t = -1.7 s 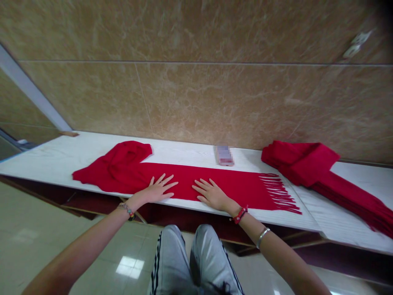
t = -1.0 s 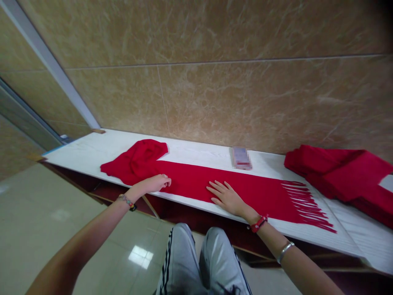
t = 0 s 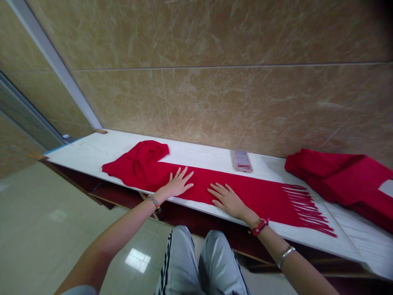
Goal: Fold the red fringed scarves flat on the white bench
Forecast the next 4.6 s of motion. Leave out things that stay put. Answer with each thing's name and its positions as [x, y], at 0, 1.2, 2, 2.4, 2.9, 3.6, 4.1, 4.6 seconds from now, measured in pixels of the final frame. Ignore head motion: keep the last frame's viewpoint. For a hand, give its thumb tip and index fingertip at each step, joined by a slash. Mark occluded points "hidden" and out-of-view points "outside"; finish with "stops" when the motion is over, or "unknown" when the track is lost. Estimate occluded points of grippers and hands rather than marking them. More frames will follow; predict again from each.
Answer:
long red fringed scarf: [195, 183] [195, 183] [195, 183] [195, 183] [195, 183] [186, 173] [192, 177] [195, 177]
left hand: [191, 184]/[191, 173] [214, 178]/[214, 169] unknown
right hand: [212, 202]/[207, 191] [232, 185]/[232, 173] [250, 186]/[251, 174] [252, 189]/[250, 179] [234, 204]/[224, 198] [223, 199]/[222, 197] [225, 198]/[225, 199] [224, 198]/[225, 199]

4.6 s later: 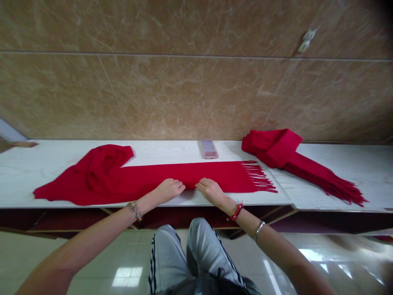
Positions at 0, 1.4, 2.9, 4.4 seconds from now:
long red fringed scarf: [144, 179] [154, 185] [183, 177] [188, 171]
left hand: [179, 187]/[181, 190] [178, 164]/[179, 164] [216, 144]/[215, 145] [221, 187]/[222, 174]
right hand: [196, 189]/[197, 190] [189, 195]/[189, 197] [233, 175]/[225, 171] [264, 183]/[253, 174]

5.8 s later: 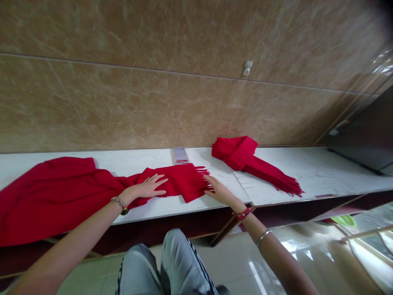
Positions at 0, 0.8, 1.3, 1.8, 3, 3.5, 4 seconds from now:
long red fringed scarf: [126, 183] [124, 175] [116, 174] [106, 177] [137, 190] [132, 182] [122, 196]
left hand: [164, 192]/[168, 181] [126, 194]/[137, 187] [137, 188]/[142, 177] [125, 191]/[131, 181] [186, 145]/[189, 144] [198, 165]/[199, 160] [153, 170]/[155, 168]
right hand: [207, 190]/[203, 176] [226, 195]/[221, 187] [205, 183]/[201, 175] [197, 182]/[194, 173] [209, 175]/[198, 165] [220, 186]/[215, 175] [206, 197]/[204, 186]

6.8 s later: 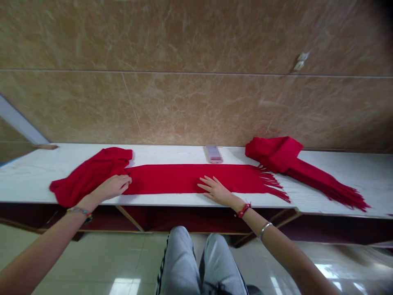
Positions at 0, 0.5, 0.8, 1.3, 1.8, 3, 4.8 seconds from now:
long red fringed scarf: [146, 179] [147, 174] [147, 174] [147, 174] [152, 174] [184, 172] [162, 177]
left hand: [130, 183]/[132, 185] [182, 180]/[185, 171] unknown
right hand: [204, 194]/[198, 187] [223, 184]/[221, 174] [232, 182]/[230, 174] [206, 192]/[199, 188] [217, 189]/[216, 189] [255, 179]/[245, 173] [212, 184]/[209, 175]

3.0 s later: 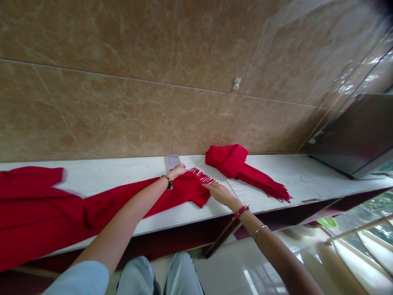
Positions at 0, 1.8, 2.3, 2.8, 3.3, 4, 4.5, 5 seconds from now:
long red fringed scarf: [114, 202] [101, 205] [94, 206] [92, 202] [77, 207] [109, 195] [87, 201] [87, 201]
right hand: [211, 190]/[202, 185] [169, 203]/[167, 192] [170, 202]/[168, 191] [169, 202]/[167, 193] [198, 190]/[195, 184] [194, 201]/[189, 192] [209, 193]/[202, 188] [188, 206]/[183, 199]

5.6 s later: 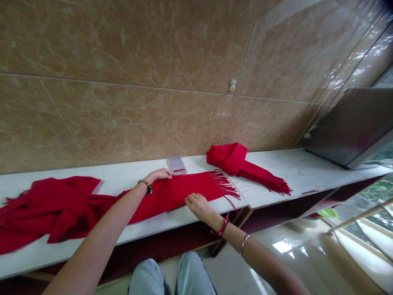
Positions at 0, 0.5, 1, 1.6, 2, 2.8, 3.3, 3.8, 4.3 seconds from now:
long red fringed scarf: [109, 204] [126, 203] [124, 203] [118, 212] [146, 198] [136, 198] [146, 189] [134, 193] [116, 206]
left hand: [171, 179]/[172, 180] [196, 167]/[198, 166] [175, 183]/[172, 173] [151, 198]/[161, 193] [140, 204]/[145, 206] [163, 191]/[169, 192] unknown
right hand: [188, 203]/[187, 204] [222, 186]/[214, 180] [212, 197]/[206, 187] [216, 189]/[210, 184] [221, 185]/[215, 181] [217, 199]/[216, 191] [218, 191]/[216, 184] [209, 185]/[207, 177] [191, 210]/[187, 208]

